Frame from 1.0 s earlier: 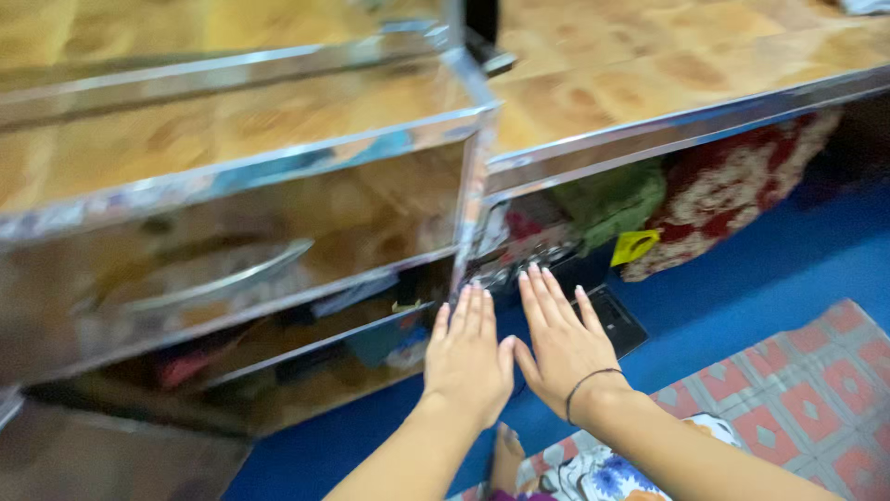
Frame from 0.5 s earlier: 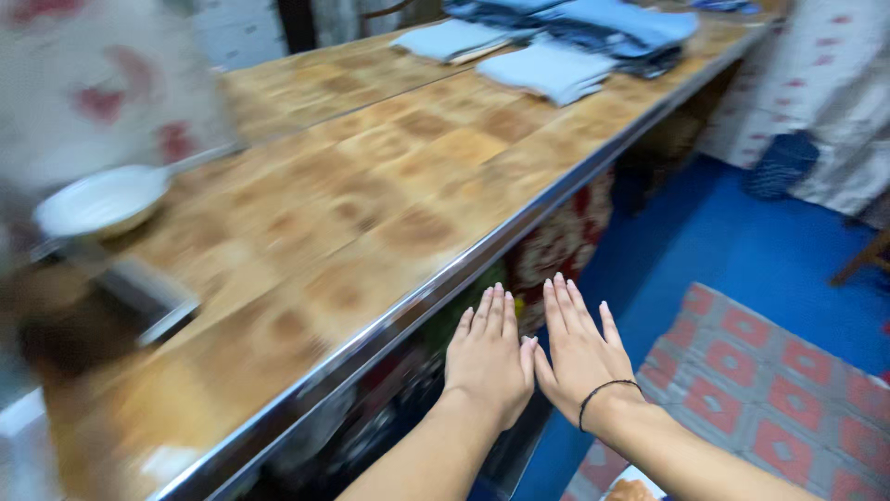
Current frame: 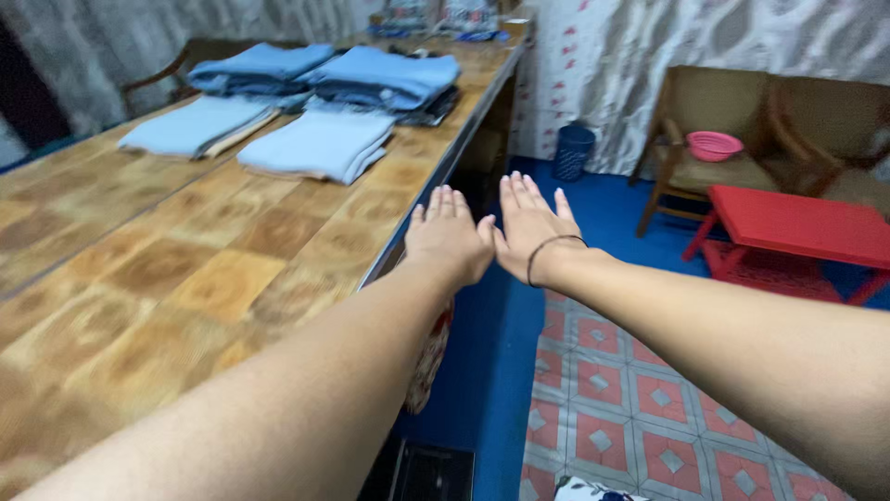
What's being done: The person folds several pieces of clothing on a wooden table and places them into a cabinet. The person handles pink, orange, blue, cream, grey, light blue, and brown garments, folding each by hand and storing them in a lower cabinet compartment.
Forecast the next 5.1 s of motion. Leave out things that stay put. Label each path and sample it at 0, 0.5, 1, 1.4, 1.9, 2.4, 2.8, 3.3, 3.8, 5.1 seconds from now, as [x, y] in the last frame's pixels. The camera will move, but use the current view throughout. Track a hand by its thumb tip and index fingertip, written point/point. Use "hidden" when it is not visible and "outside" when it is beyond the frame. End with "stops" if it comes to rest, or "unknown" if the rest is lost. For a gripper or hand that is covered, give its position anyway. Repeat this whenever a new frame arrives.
folded light blue jeans: [382, 75] [382, 75] [382, 75] [382, 75] [382, 75] [382, 75] [382, 75] [382, 75] [389, 67] [421, 70]
left hand: [490, 221]/[456, 193] [490, 153]/[464, 138] [490, 120]/[470, 109] [461, 101]/[438, 87] [413, 70]/[391, 65] [389, 77]/[370, 74] [385, 79]/[367, 73] [405, 82]/[386, 73] [400, 56]/[404, 67] [439, 46]/[424, 57]
right hand: [495, 229]/[510, 178] [496, 164]/[510, 128] [494, 126]/[497, 102] [470, 112]/[470, 91] [422, 74]/[413, 57] [387, 77]/[375, 69] [384, 78]/[368, 71] [406, 81]/[386, 72] [422, 89]/[396, 77] [423, 47]/[409, 68]

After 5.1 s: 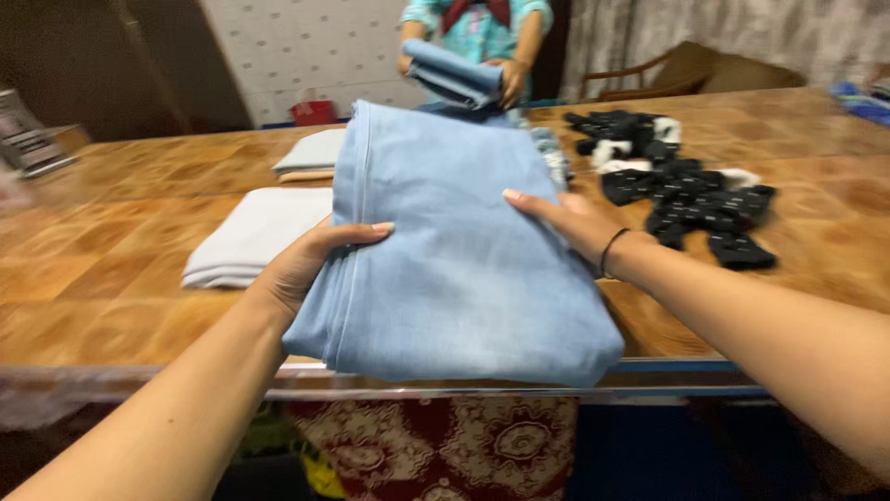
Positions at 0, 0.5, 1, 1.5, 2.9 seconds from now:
folded light blue jeans: [452, 244] [297, 260] [53, 425] outside outside
left hand: [379, 230]/[395, 229] [135, 257]/[194, 239] outside outside outside
right hand: [517, 198]/[519, 218] [324, 162]/[302, 182] outside/[56, 349] outside outside

